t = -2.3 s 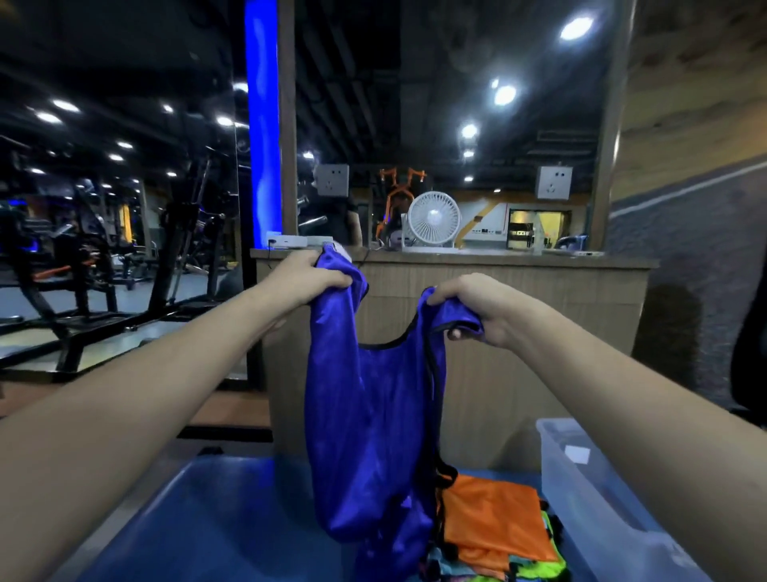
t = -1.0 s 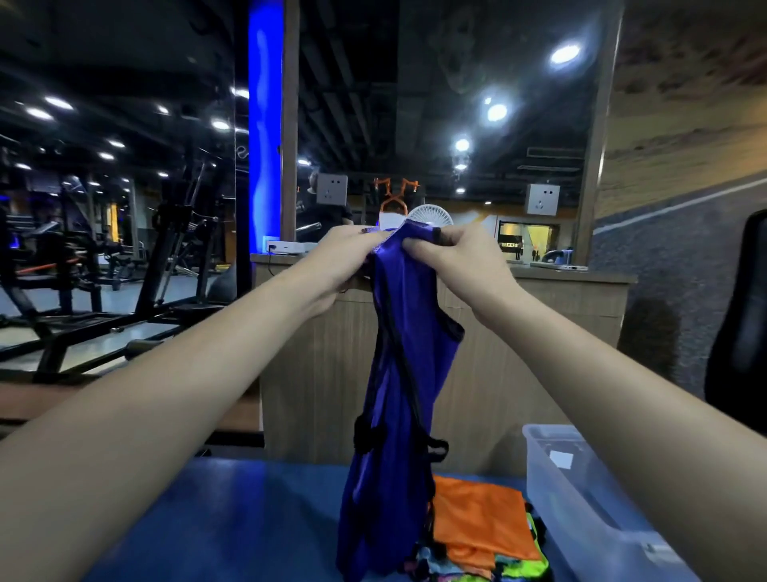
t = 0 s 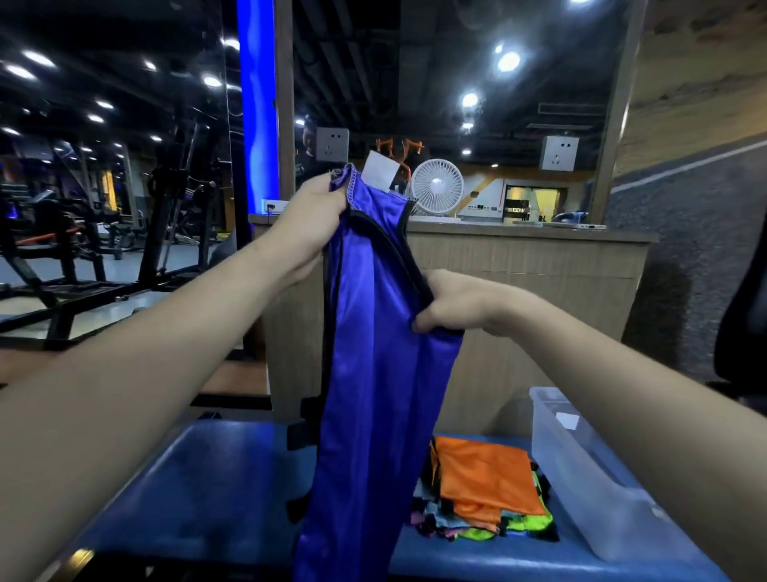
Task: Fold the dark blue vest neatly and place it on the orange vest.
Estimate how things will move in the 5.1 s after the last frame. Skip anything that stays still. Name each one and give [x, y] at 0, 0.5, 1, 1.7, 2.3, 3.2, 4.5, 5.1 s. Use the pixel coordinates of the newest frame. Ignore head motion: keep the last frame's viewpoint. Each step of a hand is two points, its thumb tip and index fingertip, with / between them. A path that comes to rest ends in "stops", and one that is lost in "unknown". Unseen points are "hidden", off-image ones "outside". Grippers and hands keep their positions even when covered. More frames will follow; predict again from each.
dark blue vest: [374, 378] [385, 376] [411, 400] [314, 387] [368, 386] [351, 413] [352, 507] [353, 487]
left hand: [365, 190]/[382, 189] [374, 204]/[389, 205] [389, 289]/[395, 285] [302, 194]/[308, 189] [278, 189]/[284, 190] [317, 298]/[323, 296] [316, 463]/[335, 452] [344, 418]/[339, 416]
right hand: [420, 324]/[399, 306] [389, 283]/[377, 277] [404, 249]/[391, 247] [422, 349]/[401, 354] [425, 302]/[412, 294] [389, 359]/[380, 354] [388, 442]/[377, 443] [393, 420]/[389, 415]

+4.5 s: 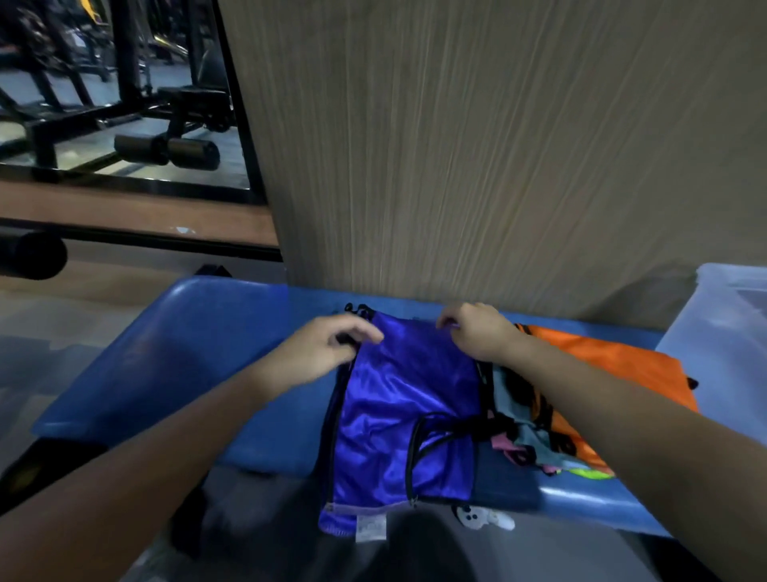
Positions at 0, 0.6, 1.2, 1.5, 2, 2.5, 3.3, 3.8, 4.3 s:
dark blue vest: [405, 414] [399, 375] [402, 384] [404, 389] [384, 391] [479, 329] [599, 386] [605, 379] [585, 383]
stack of folded orange and multicolored vests: [593, 390] [593, 390] [593, 390] [593, 390] [593, 390] [593, 390] [593, 390] [583, 439] [572, 446]
left hand: [352, 357]/[381, 344] [387, 288]/[380, 284] [380, 434]/[369, 424] [377, 352]/[356, 319] [347, 369]/[328, 354] [430, 290]/[413, 267] [569, 351]/[512, 326] [580, 359]/[525, 364] [556, 370]/[530, 367]
right hand: [456, 327]/[438, 326] [458, 295]/[452, 288] [468, 411]/[456, 401] [433, 356]/[431, 338] [441, 363]/[445, 345] [558, 305]/[561, 282] [658, 388]/[690, 369] [652, 397]/[643, 403] [636, 405]/[627, 403]

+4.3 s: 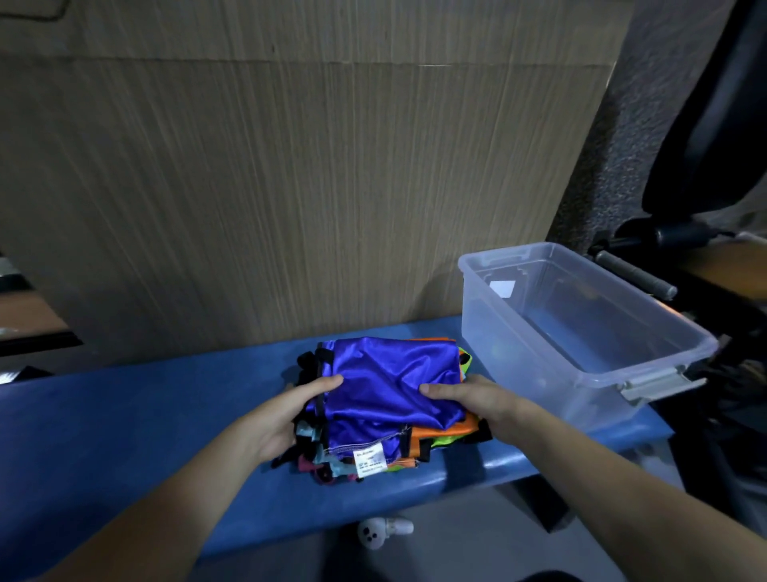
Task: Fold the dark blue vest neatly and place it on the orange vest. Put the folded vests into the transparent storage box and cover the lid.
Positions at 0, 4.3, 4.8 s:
dark blue vest: [386, 386] [552, 211] [630, 232]
stack of folded orange and multicolored vests: [401, 444] [533, 312] [614, 292]
right hand: [421, 393]/[426, 392] [571, 237]/[558, 238] [626, 280]/[617, 287]

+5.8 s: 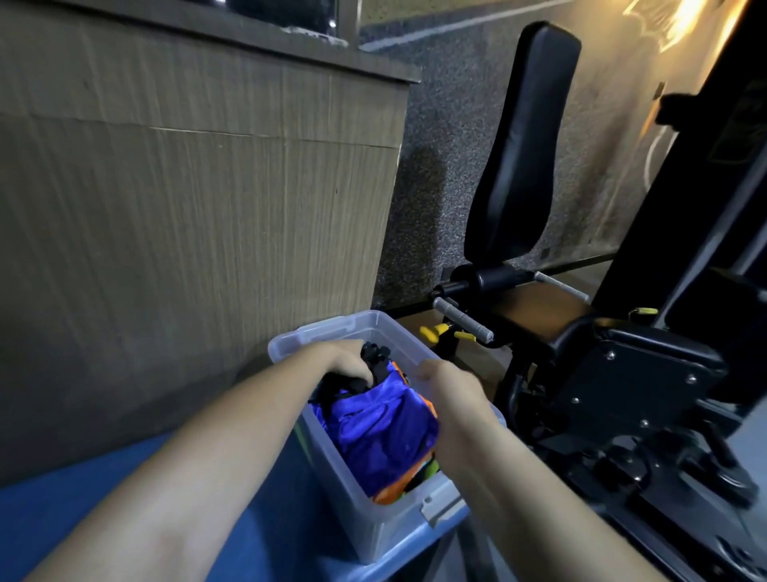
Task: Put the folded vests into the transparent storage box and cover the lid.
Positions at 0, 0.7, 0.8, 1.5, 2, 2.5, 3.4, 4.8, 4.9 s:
dark blue vest: [381, 430] [364, 447] [366, 446] [368, 458] stops
stack of folded orange and multicolored vests: [401, 482] [396, 502] [407, 496] [384, 509] stops
left hand: [373, 389]/[366, 368] [376, 427]/[379, 372] [377, 428]/[378, 377] [380, 383]/[380, 365] [513, 541]/[506, 467] outside outside outside outside
right hand: [407, 368]/[417, 374] [364, 468]/[382, 400] [367, 469]/[382, 403] [385, 395]/[390, 360] outside/[542, 484] outside outside outside outside

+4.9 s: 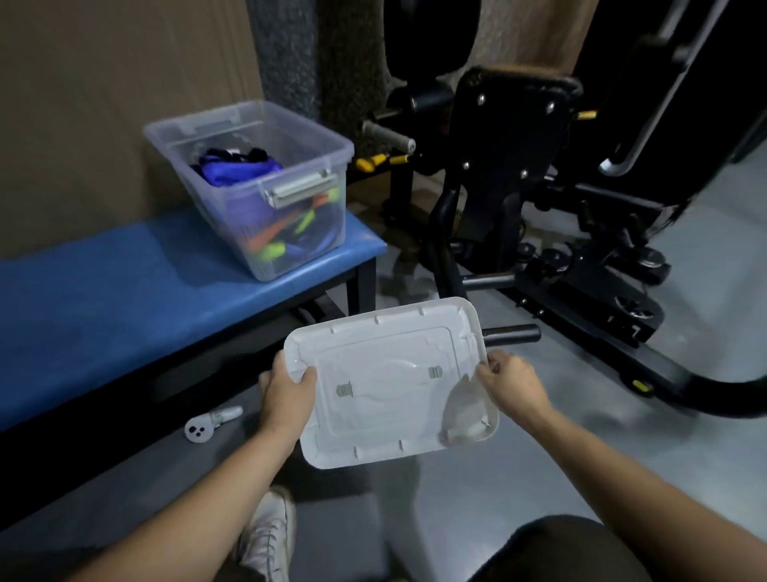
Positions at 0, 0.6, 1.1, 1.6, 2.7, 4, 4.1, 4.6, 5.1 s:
white storage box lid: [389, 382] [360, 269] outside outside [243, 125] [253, 146] [253, 143] [251, 144] [240, 135]
left hand: [307, 369]/[301, 352] [191, 229]/[175, 181] outside outside [156, 104]/[136, 87] [172, 99]/[163, 113] [186, 89]/[171, 109] [192, 104]/[187, 124] [174, 105]/[185, 118]
right hand: [486, 368]/[487, 379] [584, 258]/[576, 273] [613, 26]/outside [354, 42]/[336, 4] [322, 171]/[290, 159] [338, 123]/[322, 126] [341, 123]/[325, 130] [330, 108]/[321, 126] [296, 175]/[301, 127]

